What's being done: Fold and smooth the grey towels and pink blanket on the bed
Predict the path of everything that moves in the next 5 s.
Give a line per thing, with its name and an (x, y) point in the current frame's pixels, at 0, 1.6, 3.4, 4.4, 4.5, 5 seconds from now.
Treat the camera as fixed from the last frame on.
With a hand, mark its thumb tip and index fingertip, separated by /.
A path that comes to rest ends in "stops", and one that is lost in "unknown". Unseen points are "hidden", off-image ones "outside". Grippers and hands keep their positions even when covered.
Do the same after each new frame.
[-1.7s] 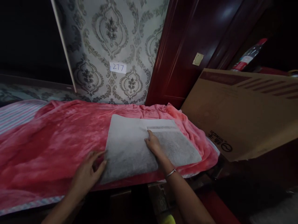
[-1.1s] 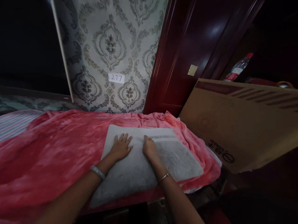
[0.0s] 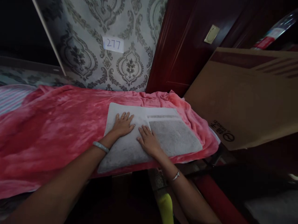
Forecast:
grey towel: (147, 138) (104, 138) (82, 144) (88, 141) (90, 140) (90, 139)
right hand: (136, 137)/(138, 128) (152, 133)/(152, 127) (109, 120)/(109, 119) (135, 128)/(134, 125) stops

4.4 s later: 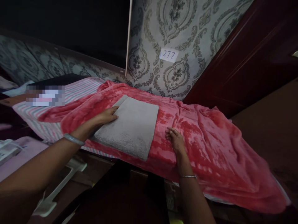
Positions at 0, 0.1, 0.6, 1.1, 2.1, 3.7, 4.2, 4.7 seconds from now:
grey towel: (129, 128) (130, 127) (130, 127) (129, 129) (124, 127) (98, 146) (166, 129) (166, 133)
left hand: (118, 116)/(121, 108) (118, 117)/(121, 108) (116, 118)/(121, 109) (114, 119)/(120, 112) (116, 163)/(116, 162) (74, 136)/(72, 131) (136, 102)/(134, 104) (145, 113)/(147, 106)
right hand: (169, 131)/(168, 128) (169, 131)/(168, 128) (168, 132)/(168, 129) (167, 132)/(167, 129) (147, 139)/(149, 132) (139, 121)/(138, 119) unknown

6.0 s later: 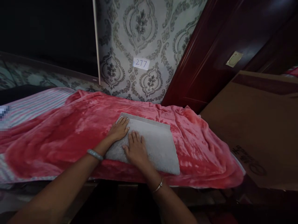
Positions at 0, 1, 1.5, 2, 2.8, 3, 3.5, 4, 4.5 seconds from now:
left hand: (128, 127)/(128, 120) (126, 127)/(126, 119) (127, 126)/(127, 119) (127, 127)/(126, 120) (127, 127)/(126, 120) (128, 127)/(126, 120) (120, 139)/(124, 132) (121, 140)/(124, 132) (107, 155)/(117, 141)
right hand: (123, 146)/(128, 133) (134, 130)/(136, 121) (162, 130)/(167, 126) (138, 122)/(140, 115) (159, 129)/(162, 125) (162, 132)/(166, 127) (119, 149)/(123, 137) (161, 166)/(165, 150) (174, 169)/(169, 153)

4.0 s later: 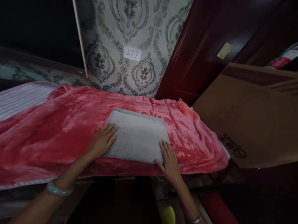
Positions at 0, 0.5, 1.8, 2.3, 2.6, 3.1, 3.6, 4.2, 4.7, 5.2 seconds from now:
grey towel: (137, 136) (137, 136) (139, 119) (131, 135) stops
left hand: (115, 136)/(117, 128) (100, 153)/(110, 137) (94, 73)/(97, 85) (109, 111)/(109, 108) (118, 120)/(117, 114) (118, 120)/(118, 114) (112, 123)/(112, 117) (108, 148)/(109, 135) (109, 147)/(109, 134) (110, 146)/(109, 134)
right hand: (155, 158)/(159, 143) (168, 160)/(163, 146) (190, 105)/(183, 111) (158, 120)/(157, 118) (126, 118)/(127, 110) (150, 123)/(153, 118) (132, 122)/(132, 113) (118, 116)/(119, 111) (109, 120)/(110, 113) (144, 129)/(147, 123)

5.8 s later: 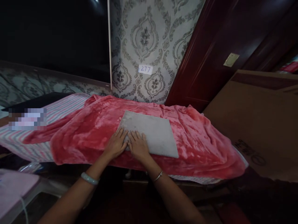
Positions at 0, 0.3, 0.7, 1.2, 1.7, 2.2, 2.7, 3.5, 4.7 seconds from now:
left hand: (127, 141)/(127, 132) (127, 141)/(127, 131) (118, 144)/(121, 136) (116, 148)/(119, 141) (117, 135)/(122, 128) (126, 136)/(128, 130) (125, 137)/(128, 132) (119, 154)/(126, 144) (133, 135)/(133, 127)
right hand: (128, 143)/(127, 134) (155, 147)/(158, 138) (154, 147)/(155, 138) (134, 151)/(136, 139) (141, 139)/(139, 130) (133, 131)/(131, 125) (125, 119)/(126, 114) (123, 124)/(123, 118) (163, 149)/(165, 141)

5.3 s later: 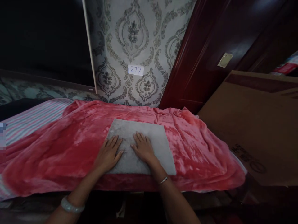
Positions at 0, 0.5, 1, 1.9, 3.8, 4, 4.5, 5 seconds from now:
grey towel: (137, 147) (137, 147) (137, 147) (137, 147) (136, 143) (140, 113) (137, 148) (137, 148)
left hand: (123, 150)/(123, 139) (122, 134)/(124, 129) (128, 133)/(127, 126) (128, 132)/(127, 125) (114, 120)/(116, 120) (114, 99)/(115, 96) (104, 148)/(111, 146) (127, 141)/(127, 131)
right hand: (132, 144)/(134, 135) (158, 141)/(161, 132) (142, 131)/(144, 125) (141, 149)/(145, 140) (164, 132)/(163, 132) (171, 114)/(170, 112) (170, 150)/(165, 149) (139, 142)/(139, 131)

